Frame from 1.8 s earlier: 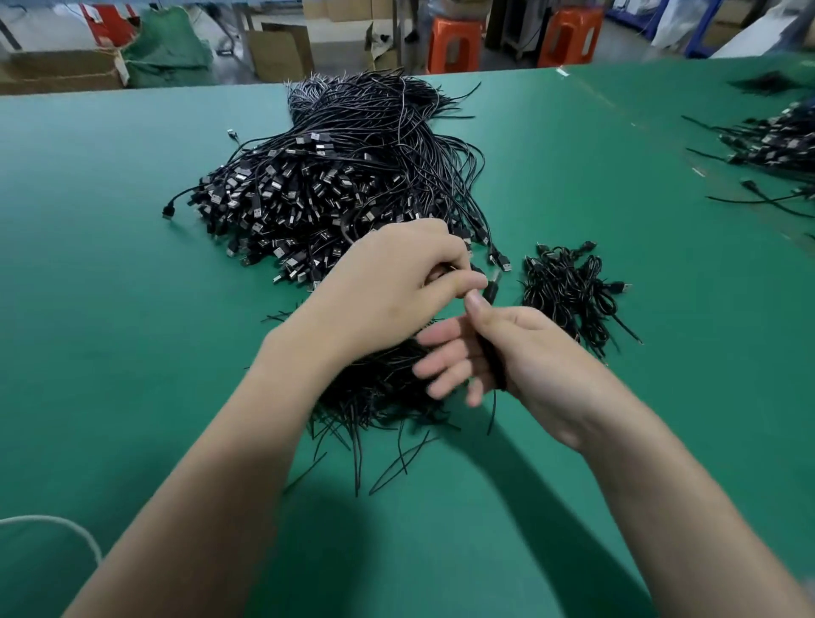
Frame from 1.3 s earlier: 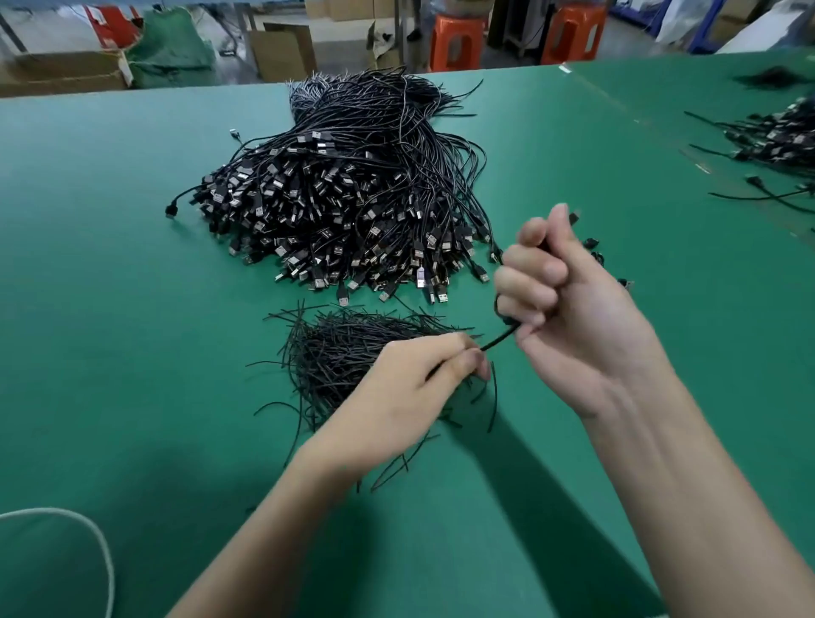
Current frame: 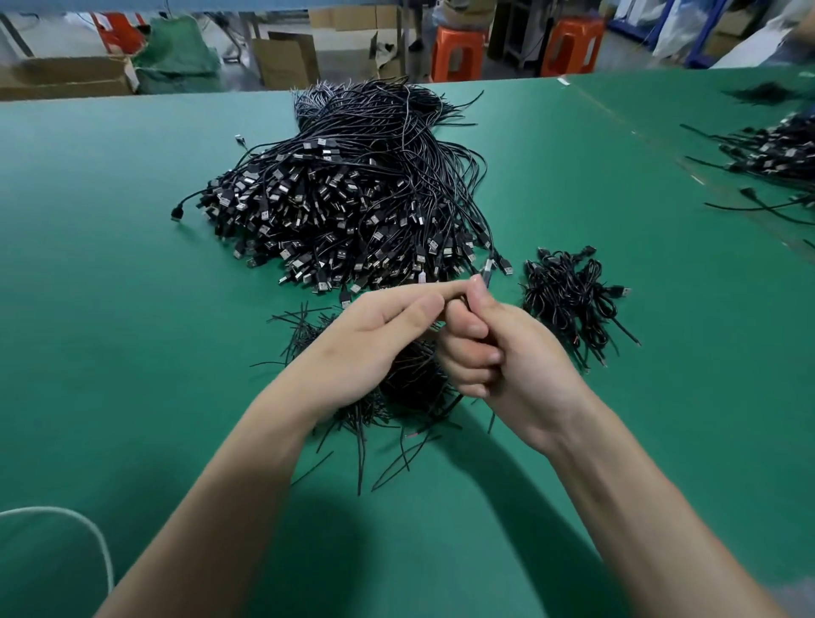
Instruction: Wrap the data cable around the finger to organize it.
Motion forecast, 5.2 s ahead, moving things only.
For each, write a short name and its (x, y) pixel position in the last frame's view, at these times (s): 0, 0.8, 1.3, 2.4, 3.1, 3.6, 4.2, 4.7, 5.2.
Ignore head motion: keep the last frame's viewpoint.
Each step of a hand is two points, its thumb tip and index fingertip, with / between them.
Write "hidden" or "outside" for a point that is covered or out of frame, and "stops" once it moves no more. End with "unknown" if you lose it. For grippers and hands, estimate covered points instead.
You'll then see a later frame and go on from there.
black USB data cable: (469, 306) (448, 363) (467, 363) (435, 352) (440, 310) (441, 310) (454, 313) (454, 314) (449, 307)
left hand: (435, 302)/(469, 286) (429, 328)/(446, 329) (438, 323)/(445, 305) (435, 318)/(441, 318) (447, 302)/(466, 306) (436, 305)/(449, 291) (378, 325)/(374, 323) (369, 316)/(369, 315) (439, 339)/(451, 312)
right hand: (469, 276)/(480, 336) (427, 335)/(406, 373) (441, 308)/(451, 330) (430, 347)/(413, 378) (444, 325)/(428, 345) (452, 318)/(457, 357) (465, 319)/(466, 358) (464, 319)/(464, 361) (460, 312)/(465, 350)

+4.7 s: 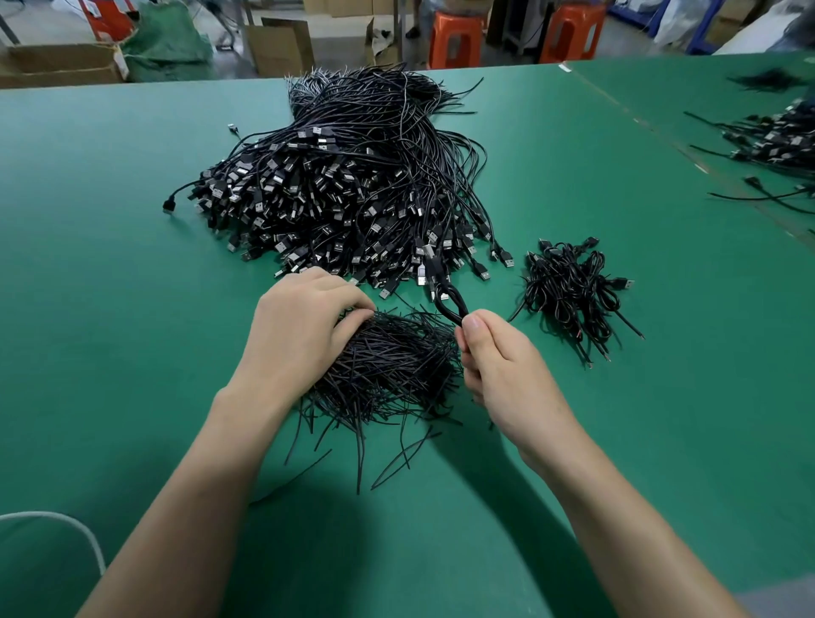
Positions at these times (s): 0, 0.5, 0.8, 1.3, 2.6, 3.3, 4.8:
black USB data cable: (455, 310) (450, 302) (458, 303) (452, 309) (444, 329) (439, 344) (437, 334)
black twist tie: hidden (450, 324) (448, 334) (475, 329) (466, 330) (448, 340) (448, 338)
left hand: (367, 312)/(367, 311) (439, 336)/(452, 307) (431, 334)/(453, 314) (460, 335)/(467, 321) (447, 332)/(455, 347) (439, 344)/(468, 353) (431, 344)/(417, 286)
right hand: (465, 315)/(465, 357) (461, 307)/(466, 347) (465, 311)/(466, 354) (464, 324)/(460, 364) (451, 342)/(451, 381) (454, 333)/(461, 339) (454, 329)/(460, 340)

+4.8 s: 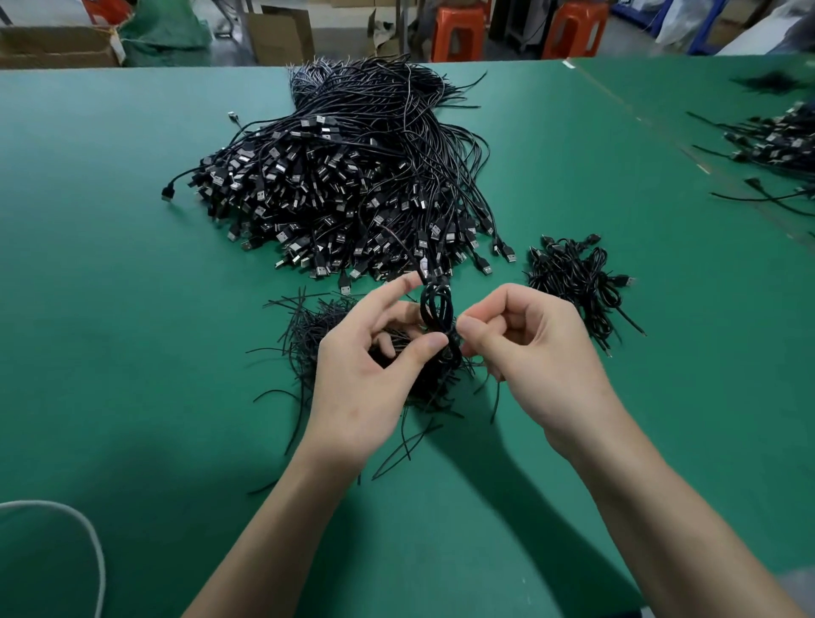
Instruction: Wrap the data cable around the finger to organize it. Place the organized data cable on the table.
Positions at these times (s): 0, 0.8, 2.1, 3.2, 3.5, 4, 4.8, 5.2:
black USB data cable: (442, 326) (448, 320) (450, 329) (496, 292) (548, 263) (591, 268) stops
black USB data cable: hidden hidden hidden hidden hidden hidden (530, 243) (578, 274)
black twist tie: (453, 330) (453, 327) hidden (483, 306) hidden hidden hidden hidden
left hand: (436, 336)/(423, 277) (453, 336)/(432, 277) (434, 337)/(467, 311) (474, 316)/(474, 285) (466, 277)/(482, 265) (427, 235)/(402, 245) (428, 252)/(445, 243) (502, 315)/(477, 317)
right hand: (458, 321)/(465, 332) (460, 321)/(466, 328) (454, 340)/(460, 335) (489, 305)/(487, 308) (519, 252)/(524, 259) (527, 248)/(538, 236) (488, 229)/(469, 296) (564, 250)/(592, 334)

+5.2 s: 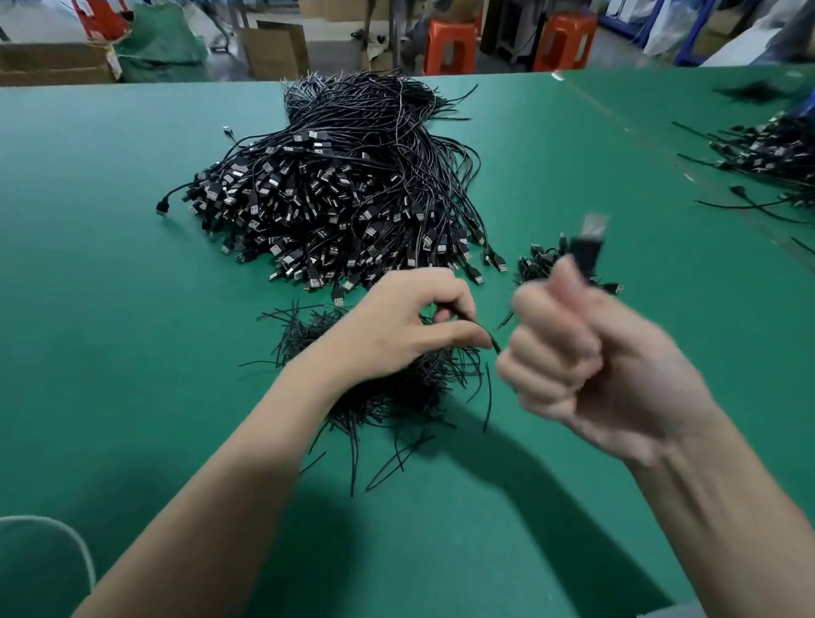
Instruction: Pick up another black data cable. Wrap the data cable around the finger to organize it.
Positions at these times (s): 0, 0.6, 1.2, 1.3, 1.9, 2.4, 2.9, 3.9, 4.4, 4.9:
black USB data cable: (560, 287) (524, 303) (489, 343) (482, 344) (492, 335) (498, 342) (514, 331) (453, 401) (457, 391) (433, 371)
left hand: (490, 326)/(467, 328) (489, 326)/(481, 349) (472, 295)/(464, 315) (462, 303)/(458, 323) (457, 361)/(446, 375) (475, 339)/(488, 350) (437, 373)/(462, 362) (429, 352)/(434, 360) (441, 344)/(432, 360) (431, 330)/(436, 332)
right hand: (544, 265)/(573, 346) (534, 249)/(478, 243) (477, 294)/(429, 324) (480, 288)/(430, 314) (457, 323)/(460, 374) (500, 290)/(443, 310) (491, 291)/(496, 330) (430, 359)/(403, 401) (437, 342)/(441, 375) (450, 344)/(418, 350)

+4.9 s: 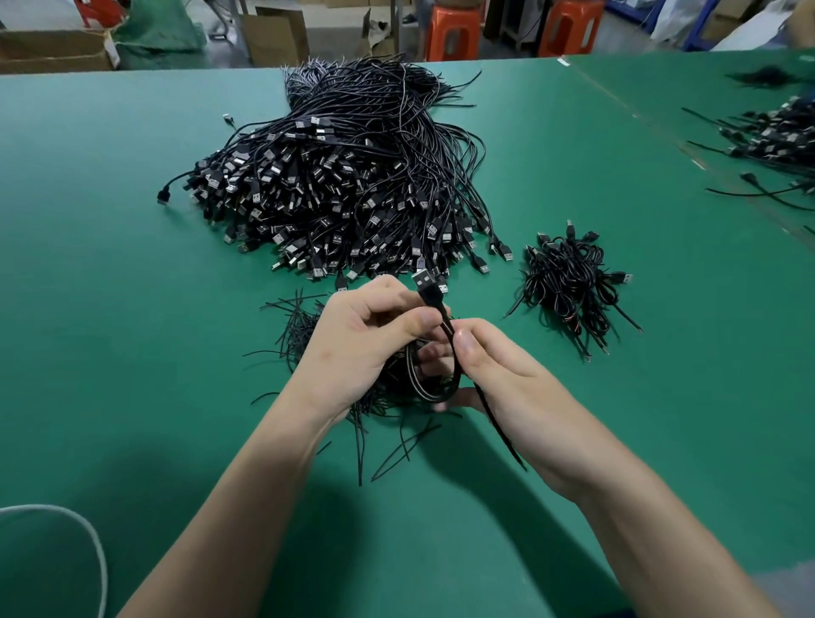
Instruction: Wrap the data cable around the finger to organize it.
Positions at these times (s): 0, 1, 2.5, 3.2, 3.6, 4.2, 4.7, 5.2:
black USB data cable: (439, 359) (442, 323) (473, 316) (448, 313) (443, 323) (441, 333) (437, 342) (441, 347)
black twist tie: hidden hidden hidden (441, 339) (463, 352) (460, 354) (454, 351) (444, 359)
left hand: (437, 318)/(442, 320) (450, 308)/(465, 298) (398, 328)/(396, 333) (426, 343)/(450, 332) (455, 349)/(458, 348) (447, 353)/(456, 365) (437, 342)/(451, 361) (449, 348)/(451, 377)
right hand: (457, 332)/(424, 338) (435, 332)/(427, 331) (479, 319)/(469, 357) (455, 322)/(449, 366) (450, 335)/(449, 382) (443, 345)/(461, 397) (446, 350)/(445, 398) (447, 357)/(451, 353)

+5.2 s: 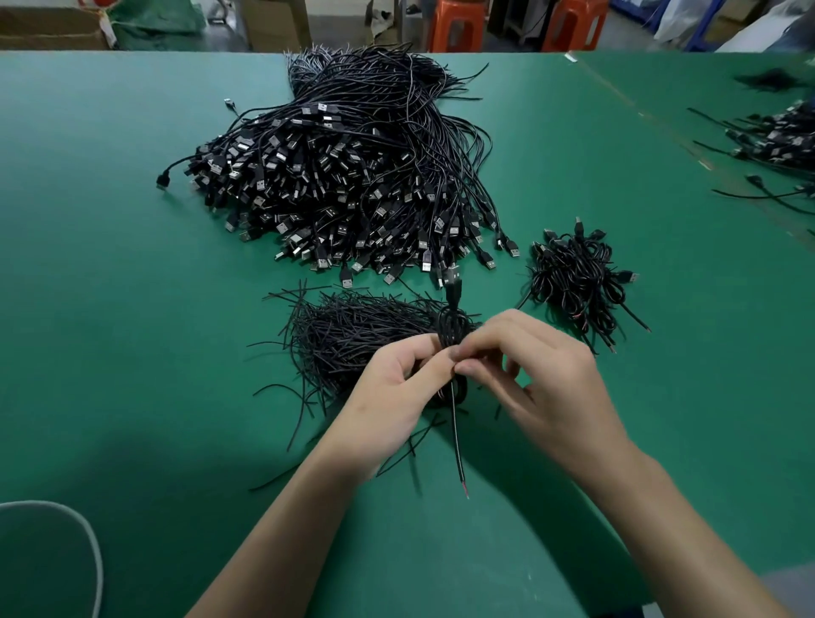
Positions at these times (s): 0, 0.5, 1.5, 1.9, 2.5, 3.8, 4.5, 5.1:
black USB data cable: (452, 342) (459, 324) (479, 311) (473, 324) (480, 304) (493, 307) (540, 276) (583, 255)
black twist tie: (455, 354) hidden hidden hidden (483, 300) (502, 317) hidden hidden
left hand: (461, 343)/(460, 373) (442, 330)/(454, 314) (453, 320)/(482, 295) (473, 323)/(474, 321) (480, 313)/(478, 274) (483, 325)/(493, 273) (481, 280)/(523, 263) (430, 240)/(401, 251)
right hand: (460, 352)/(463, 348) (466, 301)/(470, 316) (479, 293)/(491, 296) (484, 292)/(489, 307) (493, 278)/(502, 297) (505, 302)/(513, 315) (545, 267)/(540, 264) (594, 262)/(606, 256)

